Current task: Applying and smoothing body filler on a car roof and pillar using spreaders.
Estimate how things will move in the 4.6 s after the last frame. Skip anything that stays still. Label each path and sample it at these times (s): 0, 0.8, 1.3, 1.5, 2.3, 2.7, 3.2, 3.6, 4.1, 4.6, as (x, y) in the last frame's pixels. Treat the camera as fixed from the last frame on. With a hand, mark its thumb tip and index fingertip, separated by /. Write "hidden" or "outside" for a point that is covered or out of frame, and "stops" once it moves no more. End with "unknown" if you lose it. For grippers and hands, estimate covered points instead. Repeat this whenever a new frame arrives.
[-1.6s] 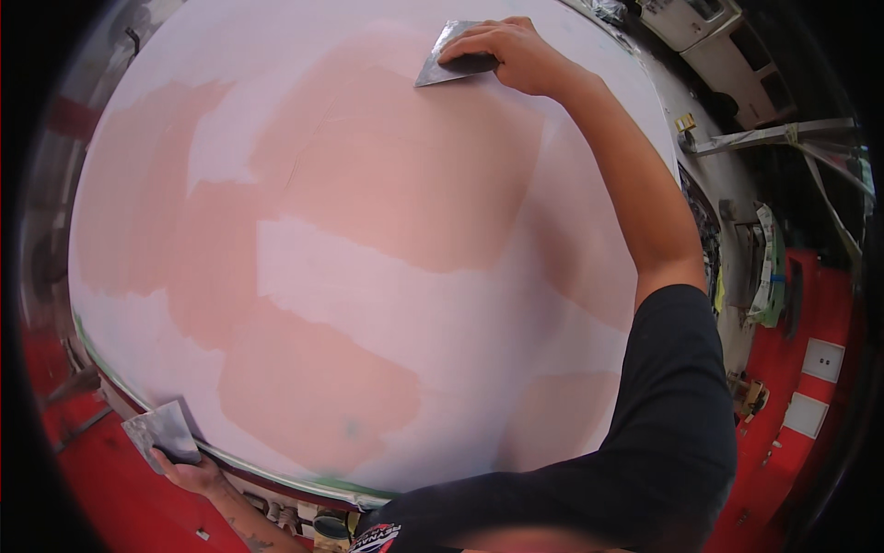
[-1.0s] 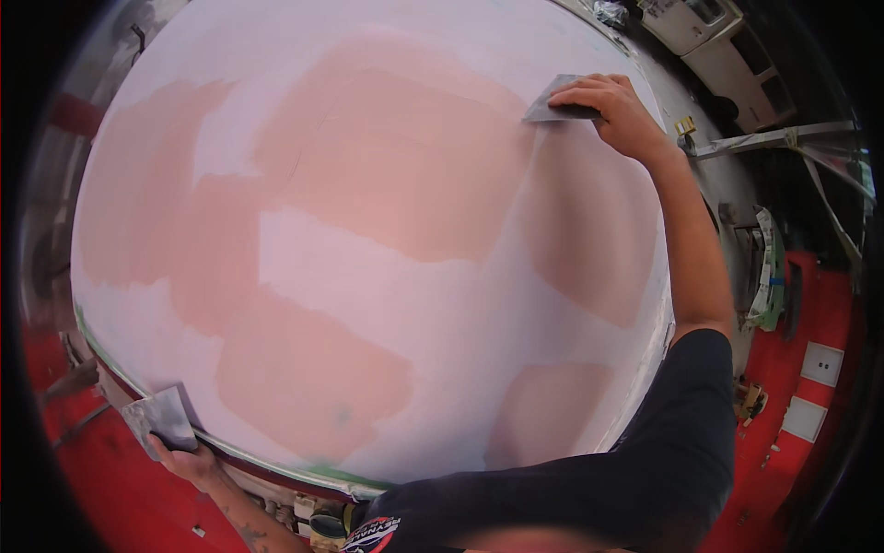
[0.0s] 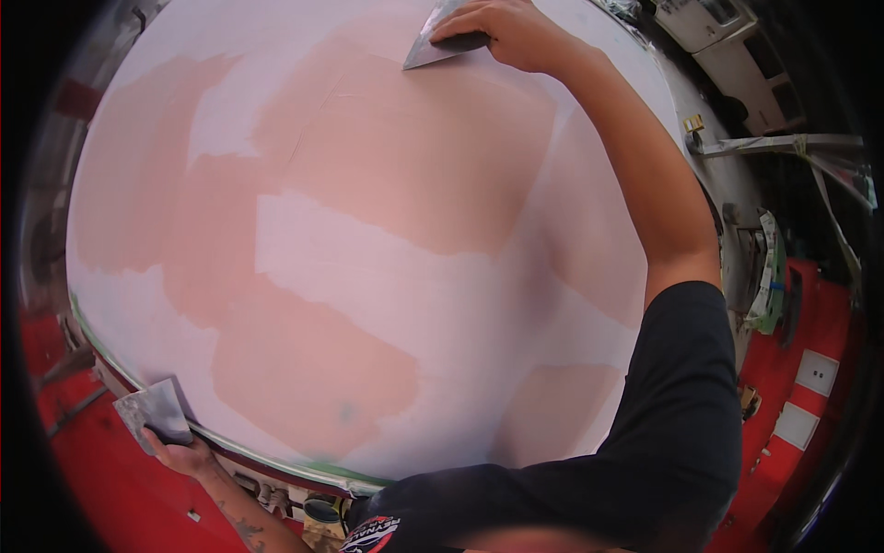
small steel spreader with dark grip: (442, 37) (585, 91) (336, 41) (329, 47) (487, 108) (568, 160) (362, 84) (287, 102) (317, 116) (439, 153)
right hand: (487, 35)/(444, 39) (628, 103)/(582, 89) (377, 17)/(347, 30) (372, 21)/(341, 34) (544, 116)/(485, 116) (618, 176)/(566, 169) (427, 70)/(369, 80) (313, 77)/(296, 90) (359, 95)/(328, 111) (493, 156)/(433, 163)

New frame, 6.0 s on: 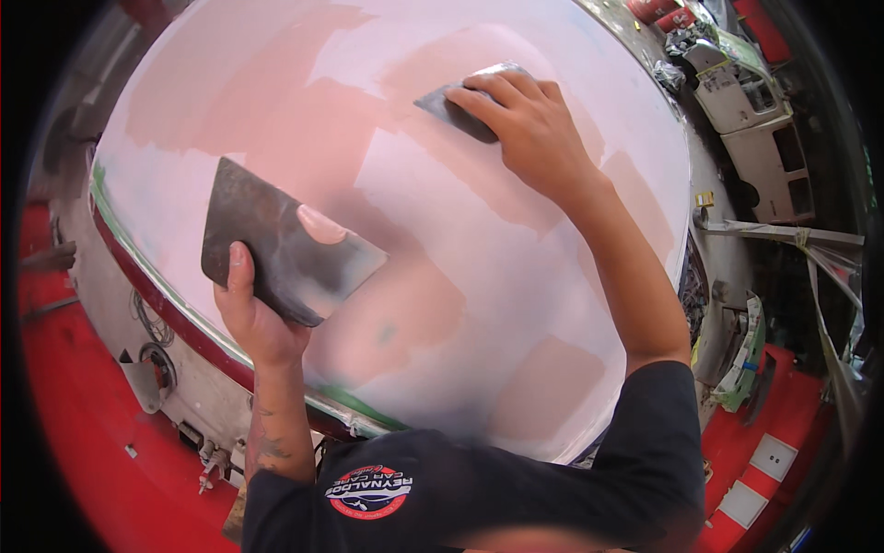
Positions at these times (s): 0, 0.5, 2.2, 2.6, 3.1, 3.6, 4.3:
small steel spreader with dark grip: (467, 104) (400, 97) (614, 138) (584, 222) (616, 144) (620, 139) (568, 193)
wide dark steel spreader: (283, 245) (250, 266) (454, 234) (505, 190) (423, 171) (347, 200) (340, 200)
left hand: (229, 251)/(246, 212) (204, 271)/(220, 236) (417, 201)/(440, 188) (502, 176)/(495, 167) (396, 137)/(380, 116) (308, 180)/(305, 156) (302, 180)/(302, 151)
right hand: (494, 119)/(454, 101) (448, 89)/(406, 89) (629, 172)/(622, 144) (595, 252)/(572, 224) (629, 168)/(616, 153) (638, 166)/(622, 143) (589, 225)/(575, 196)

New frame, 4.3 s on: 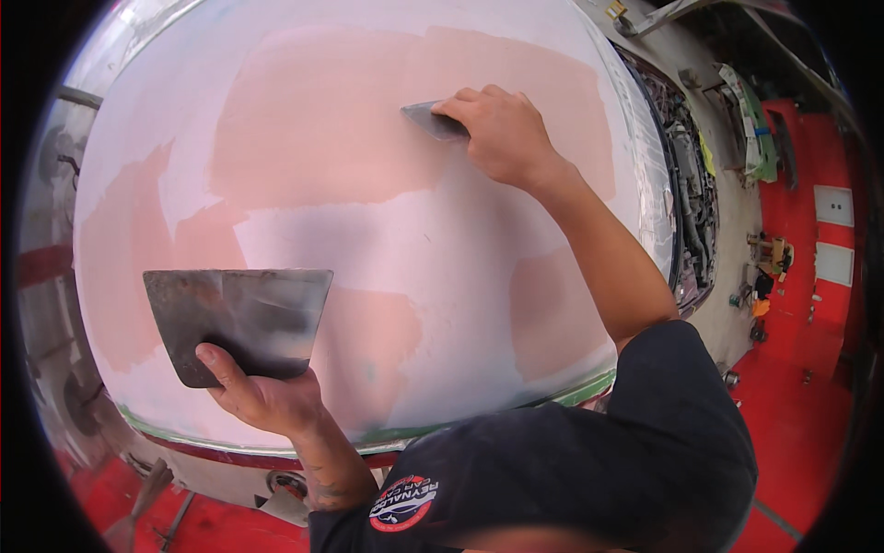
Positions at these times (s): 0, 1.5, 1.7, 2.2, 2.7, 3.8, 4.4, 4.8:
small steel spreader with dark grip: (435, 119) (409, 46) (405, 85) (457, 205) (514, 244) (542, 243) (522, 113) outside
wide dark steel spreader: (238, 322) (332, 297) (322, 299) (313, 299) (379, 292) (376, 278) (217, 419) (219, 459)
left hand: (195, 347)/(193, 312) (297, 319)/(287, 272) (284, 318)/(275, 277) (275, 315)/(278, 278) (331, 295)/(337, 248) (347, 291)/(354, 261) (212, 439)/(204, 407) (215, 470)/(210, 450)
right hand: (479, 130)/(445, 115) (433, 49)/(427, 53) (446, 91)/(414, 81) (480, 225)/(440, 212) (524, 273)/(487, 268) (546, 266)/(520, 228) (540, 123)/(497, 90) outside

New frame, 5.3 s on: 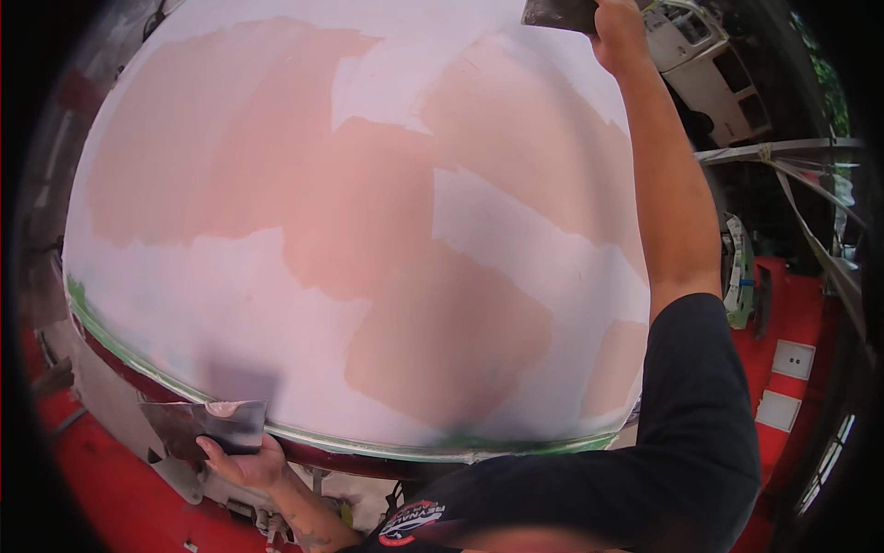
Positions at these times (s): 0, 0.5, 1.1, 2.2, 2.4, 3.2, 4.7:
small steel spreader with dark grip: (561, 12) (522, 7) hidden (593, 28) (577, 56) (493, 51) (566, 64)
wide dark steel spreader: (206, 426) (199, 435) (198, 432) (230, 424) (243, 439) (247, 446) (166, 314)
left hand: (219, 436)/(192, 422) (205, 436)/(181, 432) (198, 440)/(185, 424) (230, 427)/(197, 415) (228, 446)/(215, 421) (231, 453)/(241, 428) (135, 341)/(148, 272)
right hand: outside outside outside (604, 31)/(602, 13) (586, 56)/(577, 42) (505, 60)/(489, 46) (593, 97)/(574, 67)

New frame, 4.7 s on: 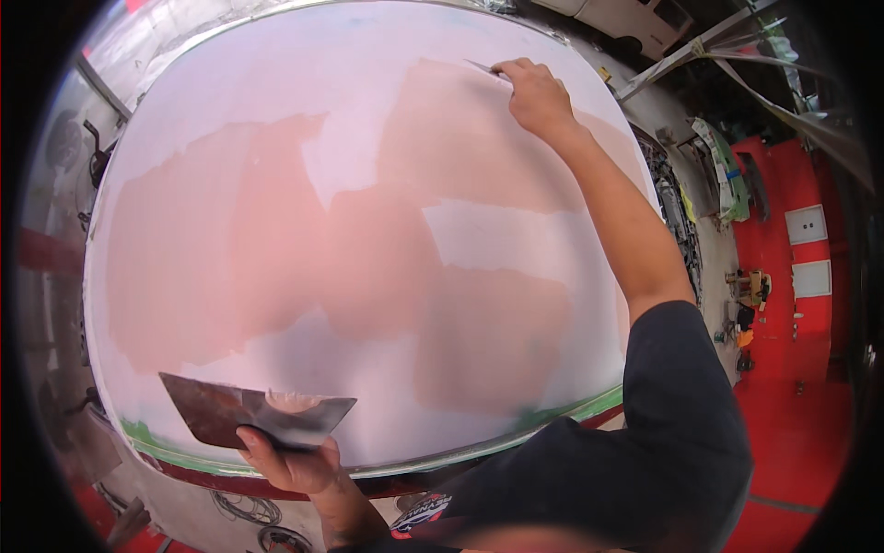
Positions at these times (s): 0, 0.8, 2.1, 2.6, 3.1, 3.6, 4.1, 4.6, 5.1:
small steel spreader with dark grip: (489, 71) (421, 97) (451, 122) (449, 59) (412, 112) (459, 200) (556, 273) (619, 374) (670, 479)
wide dark steel spreader: (254, 413) (239, 442) (343, 390) (321, 403) (320, 399) (324, 399) (339, 399) (554, 399) (608, 468)
left hand: (236, 445)/(223, 386) (226, 456)/(223, 417) (314, 415)/(306, 356) (305, 426)/(297, 382) (300, 418)/(286, 374) (304, 418)/(298, 375) (327, 417)/(321, 374) (556, 426)/(538, 408) (607, 485)/(611, 447)
right hand: (522, 90)/(496, 70) (458, 102)/(426, 97) (495, 132)/(458, 111) (470, 61)/(459, 58) (453, 114)/(421, 109) (501, 200)/(457, 194) (590, 272)/(556, 269) (616, 400)/(610, 399) (654, 492)/(666, 504)

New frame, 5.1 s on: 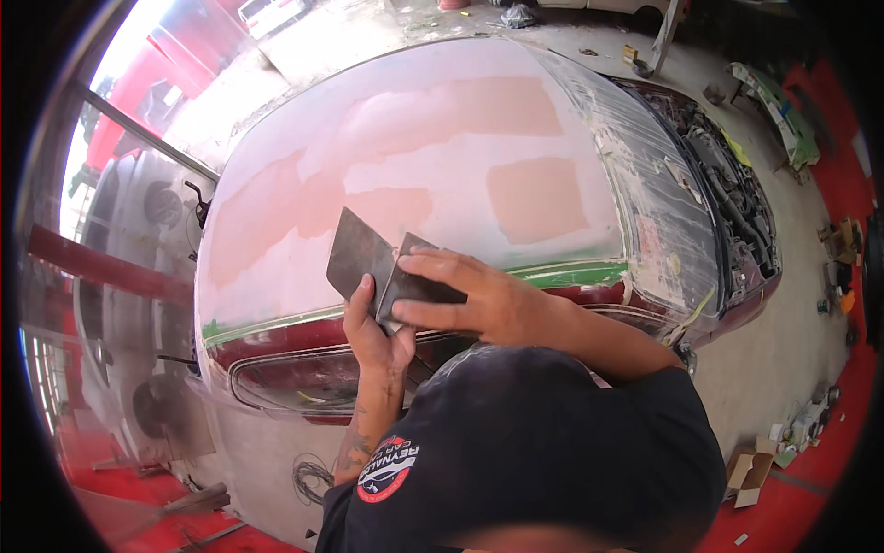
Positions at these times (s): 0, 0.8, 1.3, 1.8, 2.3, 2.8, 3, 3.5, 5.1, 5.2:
small steel spreader with dark grip: (421, 283) (558, 202) (644, 157) (455, 129) (483, 140) (465, 144) (444, 142) (480, 152) (494, 138) (496, 136)
wide dark steel spreader: (362, 263) (334, 265) (324, 323) (323, 329) (319, 333) (320, 332) (319, 334) hidden (314, 335) (314, 336)
left hand: (357, 274)/(378, 255) (310, 270)/(315, 260) (308, 327)/(317, 329) (307, 340)/(315, 334) (304, 339)/(306, 335) stops
right hand: (447, 327)/(410, 311) (568, 218)/(557, 184) (656, 157)/(651, 136) (473, 120)/(451, 126) (497, 138)/(478, 146) (476, 133)/(459, 142) (460, 129)/(443, 138) (497, 154)/(476, 159) (508, 138)/(486, 144) (508, 135)/(487, 141)

